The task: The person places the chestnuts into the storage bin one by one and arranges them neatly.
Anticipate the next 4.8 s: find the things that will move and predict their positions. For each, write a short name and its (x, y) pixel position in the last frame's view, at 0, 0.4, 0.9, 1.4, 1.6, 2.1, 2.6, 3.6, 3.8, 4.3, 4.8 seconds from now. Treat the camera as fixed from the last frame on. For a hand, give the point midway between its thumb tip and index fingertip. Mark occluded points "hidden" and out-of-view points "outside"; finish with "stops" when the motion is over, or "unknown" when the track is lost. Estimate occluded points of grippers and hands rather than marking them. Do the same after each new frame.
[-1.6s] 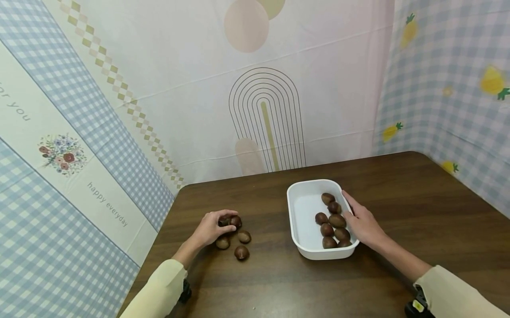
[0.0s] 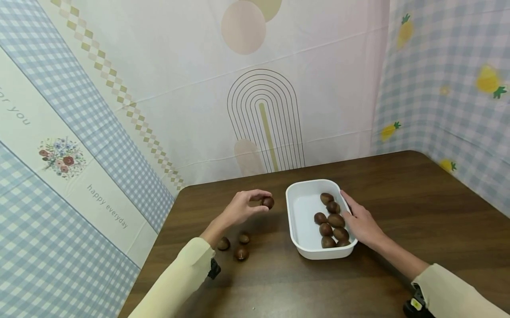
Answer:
dark brown chestnut: (268, 202) (283, 192) (299, 188) (310, 190) (313, 192) (316, 197) (319, 203) stops
left hand: (272, 202) (287, 191) (303, 187) (313, 189) (317, 191) (320, 196) (325, 202) (296, 184) (281, 182) (244, 191) (220, 200)

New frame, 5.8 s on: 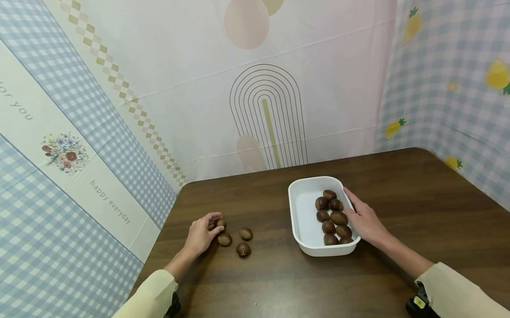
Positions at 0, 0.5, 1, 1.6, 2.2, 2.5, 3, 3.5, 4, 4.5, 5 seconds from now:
small brown chestnut: (219, 223) (221, 214) (234, 197) (256, 185) (280, 175) (296, 178) (312, 183) (317, 187) (319, 190) (320, 194) (320, 194)
left hand: (225, 220) (228, 211) (242, 196) (262, 184) (286, 174) (300, 176) (316, 180) (321, 184) (324, 188) (323, 186) (300, 169)

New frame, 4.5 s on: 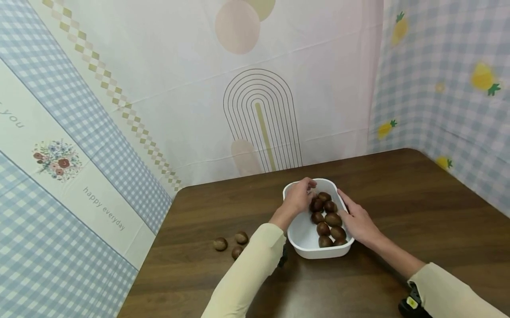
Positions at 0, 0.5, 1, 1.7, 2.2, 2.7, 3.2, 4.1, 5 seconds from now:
oval brown chestnut: (220, 244) (220, 244) (220, 244) (220, 244) (220, 244) (223, 243) (223, 243) (244, 210) (296, 210)
left hand: (316, 187) (293, 171) (262, 185) (233, 221) (225, 236) (226, 240) (226, 241) (248, 208) (300, 209)

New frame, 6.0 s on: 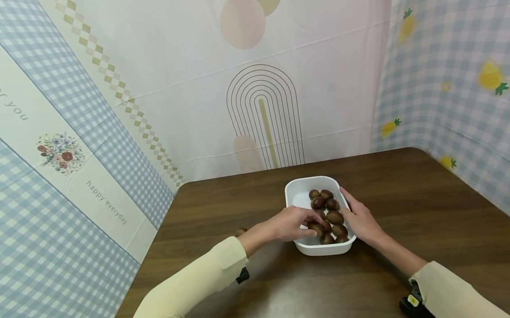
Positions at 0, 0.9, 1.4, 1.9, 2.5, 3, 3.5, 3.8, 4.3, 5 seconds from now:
oval brown chestnut: (316, 230) (314, 238) (314, 242) stops
oval brown chestnut: (241, 231) (241, 231) (241, 231) (241, 231) (241, 231) (241, 231) (243, 233) (243, 233) (244, 224) (265, 203)
left hand: (321, 229) (318, 241) (318, 226) (288, 211) (251, 214) (248, 228) (249, 231) (249, 231) (250, 222) (271, 202)

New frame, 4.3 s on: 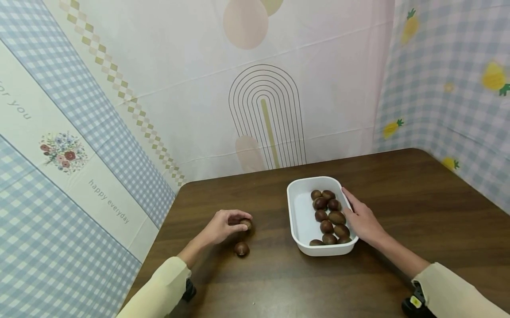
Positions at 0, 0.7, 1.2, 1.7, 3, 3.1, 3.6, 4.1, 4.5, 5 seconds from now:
oval brown chestnut: (245, 224) (267, 203) (286, 198) (306, 210) (314, 233) stops
left hand: (252, 222) (273, 203) (292, 197) (313, 208) (322, 226) (322, 223) (302, 210) (267, 208) (248, 214) (246, 235)

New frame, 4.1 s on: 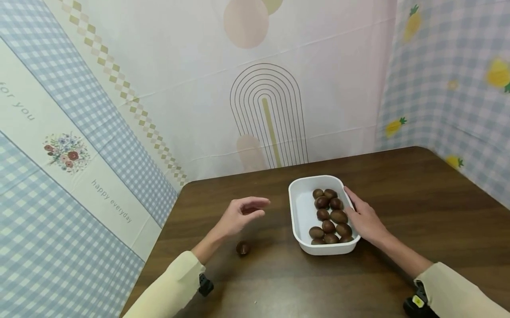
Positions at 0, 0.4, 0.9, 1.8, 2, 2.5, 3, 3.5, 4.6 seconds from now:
dark chestnut with pale mark: (243, 248) (243, 248) (243, 248) (244, 246) (245, 236) (260, 211) (280, 202) (293, 200) (312, 210)
left hand: (269, 208) (250, 214) (248, 234) (250, 243) (251, 234) (266, 208) (285, 200) (299, 197) (321, 211)

